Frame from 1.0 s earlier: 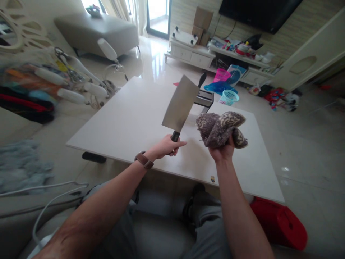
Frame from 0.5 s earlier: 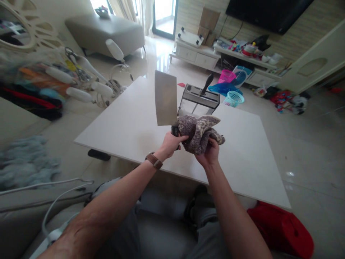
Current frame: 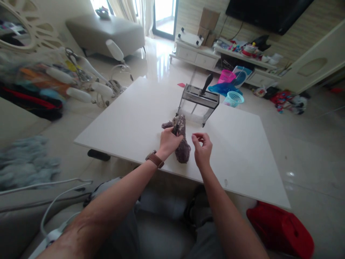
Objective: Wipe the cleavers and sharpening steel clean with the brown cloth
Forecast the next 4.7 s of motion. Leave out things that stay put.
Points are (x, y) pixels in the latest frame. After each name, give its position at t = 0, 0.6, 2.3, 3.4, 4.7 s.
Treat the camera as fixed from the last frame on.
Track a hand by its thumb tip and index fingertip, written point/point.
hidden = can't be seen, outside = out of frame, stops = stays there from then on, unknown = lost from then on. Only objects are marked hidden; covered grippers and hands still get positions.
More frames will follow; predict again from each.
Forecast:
steel cleaver with black handle: (181, 108) (218, 112) (196, 120) (183, 123) (178, 131)
brown patterned cloth: (181, 142) (190, 149) (168, 121) (173, 120) hidden
left hand: (181, 136)/(179, 138) (192, 143)/(187, 136) (163, 115)/(170, 112) (175, 119)/(175, 118) unknown
right hand: (194, 135)/(194, 136) (191, 132)/(191, 133) (198, 137)/(202, 140) (187, 140)/(190, 142) (186, 142)/(187, 144)

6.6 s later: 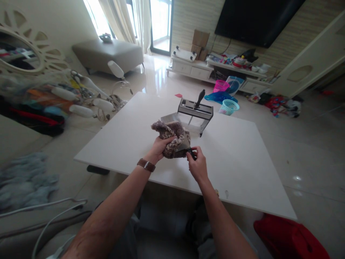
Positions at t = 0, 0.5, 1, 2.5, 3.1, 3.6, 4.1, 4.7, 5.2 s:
steel cleaver with black handle: (180, 138) (175, 144) (176, 146) (180, 139) (178, 135) (179, 128) (190, 132) (190, 132) (211, 126)
brown patterned cloth: (172, 137) (155, 128) (156, 128) (161, 132) (174, 139) (178, 143) (176, 142) (178, 144) (170, 133)
left hand: (177, 136)/(174, 134) (161, 126)/(157, 126) (162, 127)/(160, 126) (169, 130)/(166, 130) (181, 138)/(177, 137) (184, 142)/(180, 139) (183, 144)/(178, 139) (185, 143)/(181, 140) (158, 125)/(167, 123)
right hand: (187, 152)/(189, 152) (185, 156)/(187, 155) (187, 157)/(189, 156) (185, 152)/(189, 152) (186, 152)/(189, 152) (188, 152)/(191, 151) (194, 148)/(197, 149) (193, 148)/(197, 150) (197, 148)/(200, 148)

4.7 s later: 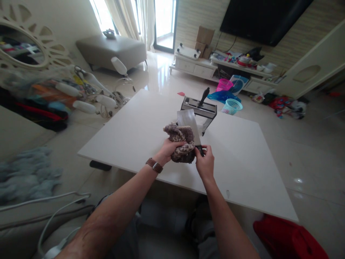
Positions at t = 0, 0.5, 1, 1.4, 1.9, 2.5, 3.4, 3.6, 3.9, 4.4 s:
steel cleaver with black handle: (192, 131) (215, 125) (186, 135) (183, 134) (180, 139) (185, 125) (181, 140) (177, 139) stops
brown patterned cloth: (181, 142) (173, 131) (172, 132) (172, 131) (178, 135) (185, 140) (165, 126) (158, 124) (154, 122) (151, 122)
left hand: (187, 142)/(184, 138) (161, 123)/(171, 121) (179, 131)/(179, 131) (176, 129)/(172, 125) unknown
right hand: (196, 147)/(199, 148) (200, 147)/(202, 146) (181, 154)/(179, 158) (180, 157)/(183, 161) (178, 159)/(182, 164) (182, 158)/(181, 162) (177, 158)/(179, 163) (176, 160)/(178, 164) (180, 158)/(181, 159) (182, 159)/(182, 157)

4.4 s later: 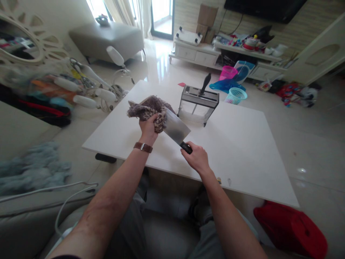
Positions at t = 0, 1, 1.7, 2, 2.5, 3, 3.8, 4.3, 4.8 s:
steel cleaver with black handle: (176, 129) (182, 124) (179, 125) (181, 129) (182, 129) (194, 138) (196, 143) (189, 153) (192, 149)
brown patterned cloth: (150, 112) (173, 123) (170, 121) (158, 115) (159, 114) (145, 110) (150, 110) stops
left hand: (159, 113)/(153, 111) (182, 126)/(176, 122) (179, 123)/(172, 119) (167, 116)/(159, 112) (166, 116)/(160, 112) (146, 107)/(143, 107) (152, 108)/(149, 108) stops
right hand: (183, 149)/(183, 147) (185, 147)/(185, 140) (184, 149)/(184, 142) (191, 151)/(188, 147) (193, 149)/(191, 145) (212, 155)/(208, 149) (215, 159)/(210, 153) (211, 162)/(205, 157) (211, 161)/(206, 155)

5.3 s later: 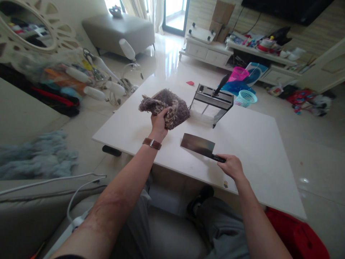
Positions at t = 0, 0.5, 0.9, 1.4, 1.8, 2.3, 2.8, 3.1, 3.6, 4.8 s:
steel cleaver with black handle: (201, 147) (189, 163) (198, 150) (192, 158) (193, 156) (194, 155) (193, 157) (194, 155) (201, 147) (207, 146)
right hand: (220, 162)/(215, 155) (216, 170)/(206, 165) (219, 164)/(213, 157) (217, 168)/(208, 162) (217, 167)/(209, 161) (219, 167)/(210, 161) (218, 168)/(208, 162) (218, 167)/(210, 161) (216, 162)/(212, 156) (203, 163)/(208, 163)

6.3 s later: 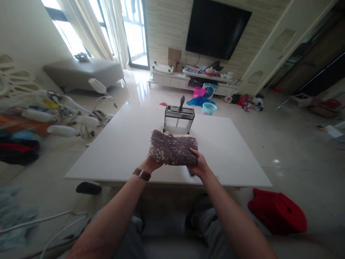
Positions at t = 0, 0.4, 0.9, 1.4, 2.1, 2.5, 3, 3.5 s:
brown patterned cloth: (174, 149) (173, 151) (193, 144) (203, 146) (195, 145) (188, 140) (185, 140) (183, 140)
sharpening steel with black handle: (180, 111) (180, 111) (180, 111) (179, 111) (181, 126) (183, 135) (179, 136) (180, 133)
left hand: (168, 145)/(171, 141) (161, 146)/(163, 146) (167, 124)/(164, 120) (182, 104)/(179, 100) unknown
right hand: (189, 147)/(184, 148) (189, 150)/(185, 147) (196, 143)/(194, 140) (205, 144)/(203, 142) (198, 144)/(196, 142) (195, 142)/(194, 138) (188, 143)/(189, 137) (189, 139)/(186, 136)

